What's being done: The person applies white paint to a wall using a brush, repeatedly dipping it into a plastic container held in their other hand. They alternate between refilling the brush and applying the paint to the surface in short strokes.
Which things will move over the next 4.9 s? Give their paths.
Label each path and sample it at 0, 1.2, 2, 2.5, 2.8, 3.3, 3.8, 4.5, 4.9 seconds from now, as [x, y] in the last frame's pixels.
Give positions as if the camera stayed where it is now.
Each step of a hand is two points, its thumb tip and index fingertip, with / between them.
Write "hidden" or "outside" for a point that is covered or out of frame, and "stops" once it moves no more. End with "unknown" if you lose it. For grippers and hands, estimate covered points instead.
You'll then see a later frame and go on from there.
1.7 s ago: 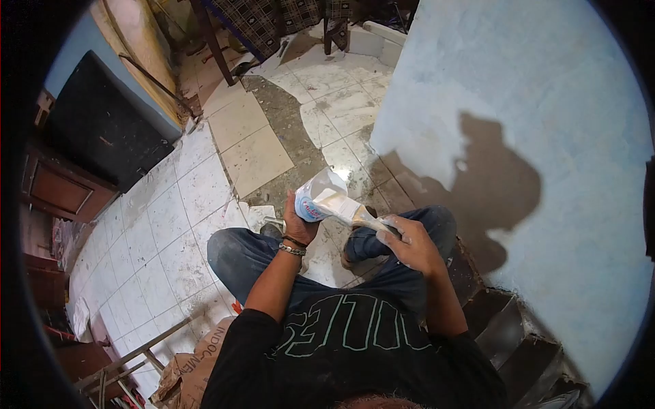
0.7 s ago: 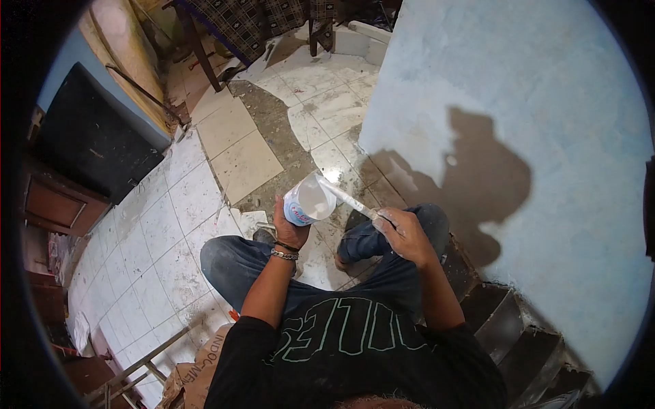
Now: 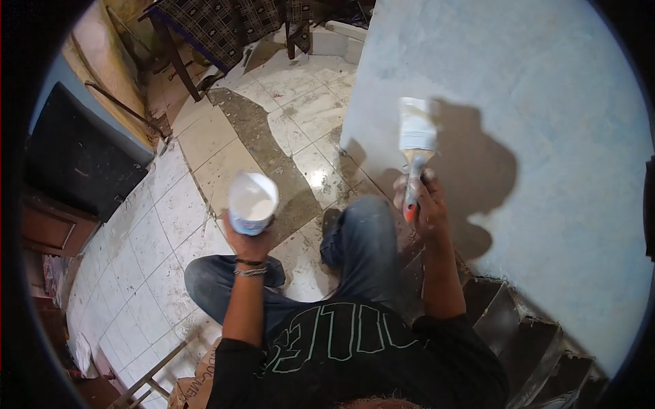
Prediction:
cut plastic paint container: [252, 203] [147, 263] stops
paintbrush with orange-tipped handle: [417, 153] [384, 142] [395, 137] [372, 163] [364, 156] [367, 149] [364, 151] [348, 175] [357, 162]
left hand: [222, 211]/[242, 195] [146, 279]/[151, 250] [145, 279]/[150, 249] [147, 276]/[151, 249] [149, 272]/[153, 248] [148, 274]/[152, 248] [148, 272]/[153, 249] stops
right hand: [412, 181]/[408, 170] [381, 140]/[377, 139] [397, 136]/[391, 134] [362, 168]/[363, 166] [359, 153]/[358, 154] [356, 151]/[359, 147] [355, 155]/[356, 154] [345, 177]/[339, 178] [355, 162]/[348, 163]

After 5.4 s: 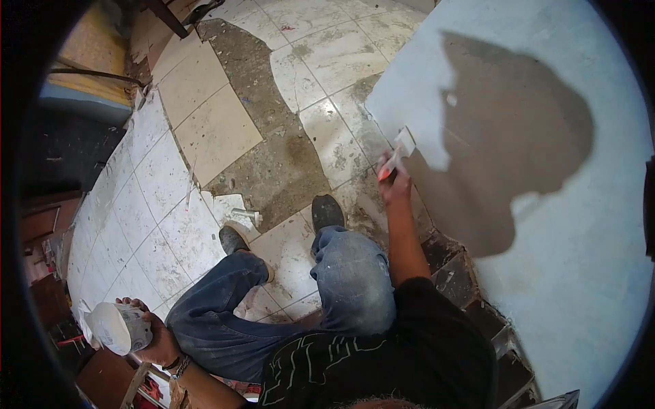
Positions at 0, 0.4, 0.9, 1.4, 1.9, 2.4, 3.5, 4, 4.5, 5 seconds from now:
paintbrush with orange-tipped handle: [399, 152] [393, 145] [388, 139] [464, 167] [456, 140] [411, 175] [597, 199] [427, 173] [425, 187] [540, 182]
left hand: [125, 333]/[120, 302] [122, 330]/[118, 298] [124, 332]/[118, 298] [128, 349]/[118, 309] [128, 350]/[119, 309] [128, 348]/[119, 309] [125, 348]/[119, 312] [122, 349]/[117, 314] [123, 347]/[119, 310] [123, 343]/[120, 308]
right hand: [399, 156]/[391, 152] [394, 144]/[386, 139] [387, 137]/[381, 133] [451, 184]/[441, 170] [450, 156]/[436, 141] [408, 174]/[404, 170] [594, 212]/[582, 176] [414, 175]/[414, 165] [409, 195]/[410, 188] [539, 186]/[525, 168]

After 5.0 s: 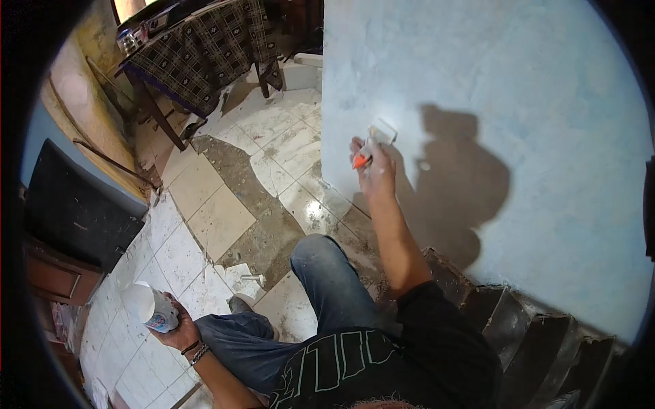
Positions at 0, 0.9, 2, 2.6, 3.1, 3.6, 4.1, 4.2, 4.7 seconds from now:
cut plastic paint container: [152, 309] [151, 311] [150, 313] [149, 311] [148, 318] [195, 305] [334, 244] [342, 245] [346, 253]
paintbrush with orange-tipped handle: [376, 140] [398, 165] [378, 150] [387, 202] [375, 227] [382, 242] [456, 222] [440, 239] [389, 250]
left hand: [147, 320]/[152, 296] [146, 323]/[151, 298] [146, 324]/[151, 298] [145, 323]/[149, 298] [145, 331]/[149, 306] [186, 318]/[200, 285] [296, 244]/[326, 231] [305, 245]/[334, 233] [309, 247]/[339, 235]
right hand: [371, 141]/[365, 140] [384, 174]/[384, 170] [374, 154]/[367, 156] [383, 201]/[378, 202] [368, 232]/[366, 232] [382, 248]/[379, 250] [486, 231]/[480, 224] [477, 243]/[472, 233] [417, 243]/[424, 240]

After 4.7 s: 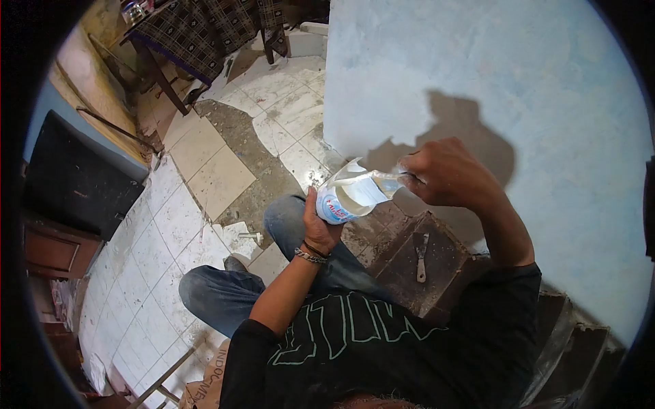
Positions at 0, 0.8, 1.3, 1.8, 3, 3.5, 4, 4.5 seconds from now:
cut plastic paint container: [344, 196] [344, 198] [348, 197] [363, 189] [363, 182] [211, 198] [166, 217] [160, 223]
paintbrush with orange-tipped handle: [387, 184] [387, 183] [403, 193] [424, 196] [434, 170] [427, 153] [408, 168] [454, 117]
left hand: [308, 187]/[338, 179] [313, 187]/[339, 178] [312, 188]/[339, 179] [332, 177]/[363, 174] [328, 175]/[355, 171] [183, 207]/[201, 185] [149, 231]/[161, 210] [145, 240]/[156, 218]
right hand: [414, 179]/[421, 177] [409, 187]/[410, 174] [430, 189]/[432, 195] [445, 206]/[439, 197] [436, 189]/[428, 187] [422, 168]/[417, 164] [400, 169]/[399, 165] [443, 118]/[445, 113]

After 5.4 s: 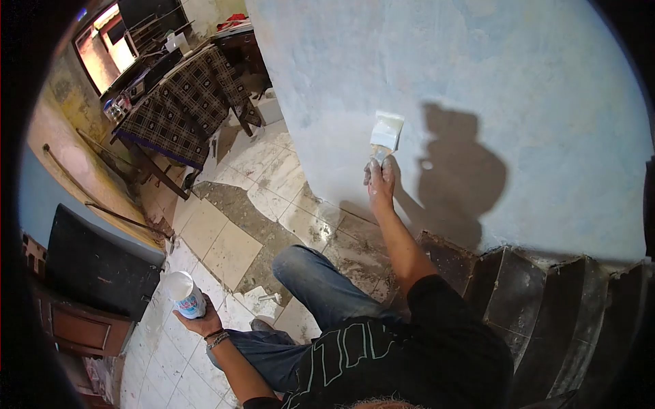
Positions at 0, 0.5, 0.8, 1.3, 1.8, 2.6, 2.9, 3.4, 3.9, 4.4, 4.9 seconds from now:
cut plastic paint container: [183, 294] [184, 295] [184, 295] [184, 293] [182, 294] [183, 295] [183, 295] [170, 320] [171, 332] stops
paintbrush with orange-tipped handle: [382, 149] [369, 145] [369, 182] [391, 190] [405, 177] [413, 182] [401, 169] [374, 203] [365, 174] [348, 172] [345, 176]
left hand: [173, 310]/[181, 293] [174, 310]/[182, 293] [174, 308]/[182, 292] [175, 308]/[182, 292] [174, 309]/[181, 292] [174, 308]/[181, 292] [174, 310]/[180, 292] [165, 333]/[169, 315] [167, 344]/[169, 327] stops
right hand: [371, 165]/[370, 167] [362, 157]/[362, 160] [366, 192]/[366, 190] [386, 205]/[385, 204] [395, 190]/[396, 188] [405, 194]/[405, 192] [396, 180]/[393, 179] [370, 201]/[369, 202] [358, 185]/[359, 182] [338, 171]/[338, 173] [336, 185]/[337, 183]

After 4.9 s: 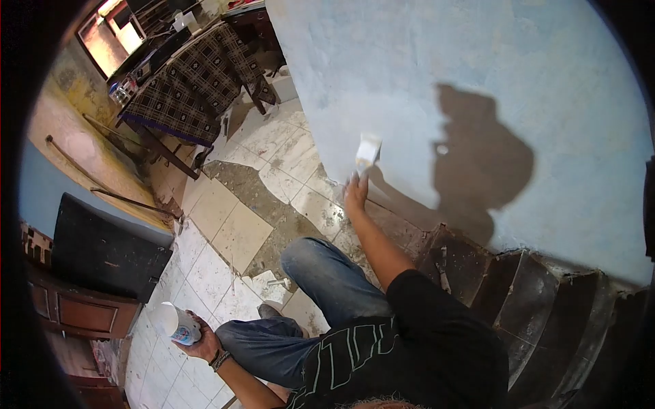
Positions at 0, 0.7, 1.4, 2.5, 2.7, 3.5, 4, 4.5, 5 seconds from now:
cut plastic paint container: [177, 324] [176, 324] [176, 326] [175, 325] [175, 324] [175, 324] [175, 323] [174, 321] [237, 284]
paintbrush with orange-tipped handle: [363, 163] [406, 184] [411, 149] [411, 224] [425, 197] [453, 183] [450, 164] [456, 195] [393, 222]
left hand: [172, 335]/[175, 316] [173, 337]/[176, 317] [172, 338]/[176, 317] [173, 338]/[176, 315] [172, 339]/[175, 316] [172, 339]/[174, 317] [172, 339]/[174, 316] [172, 339]/[174, 316] [231, 304]/[234, 279]
right hand: [354, 172]/[355, 169] [401, 191]/[397, 194] [401, 165]/[395, 167] [405, 224]/[402, 228] [417, 197]/[418, 201] [438, 194]/[436, 193] [442, 181]/[439, 180] [447, 203]/[442, 207] [423, 240]/[415, 221]

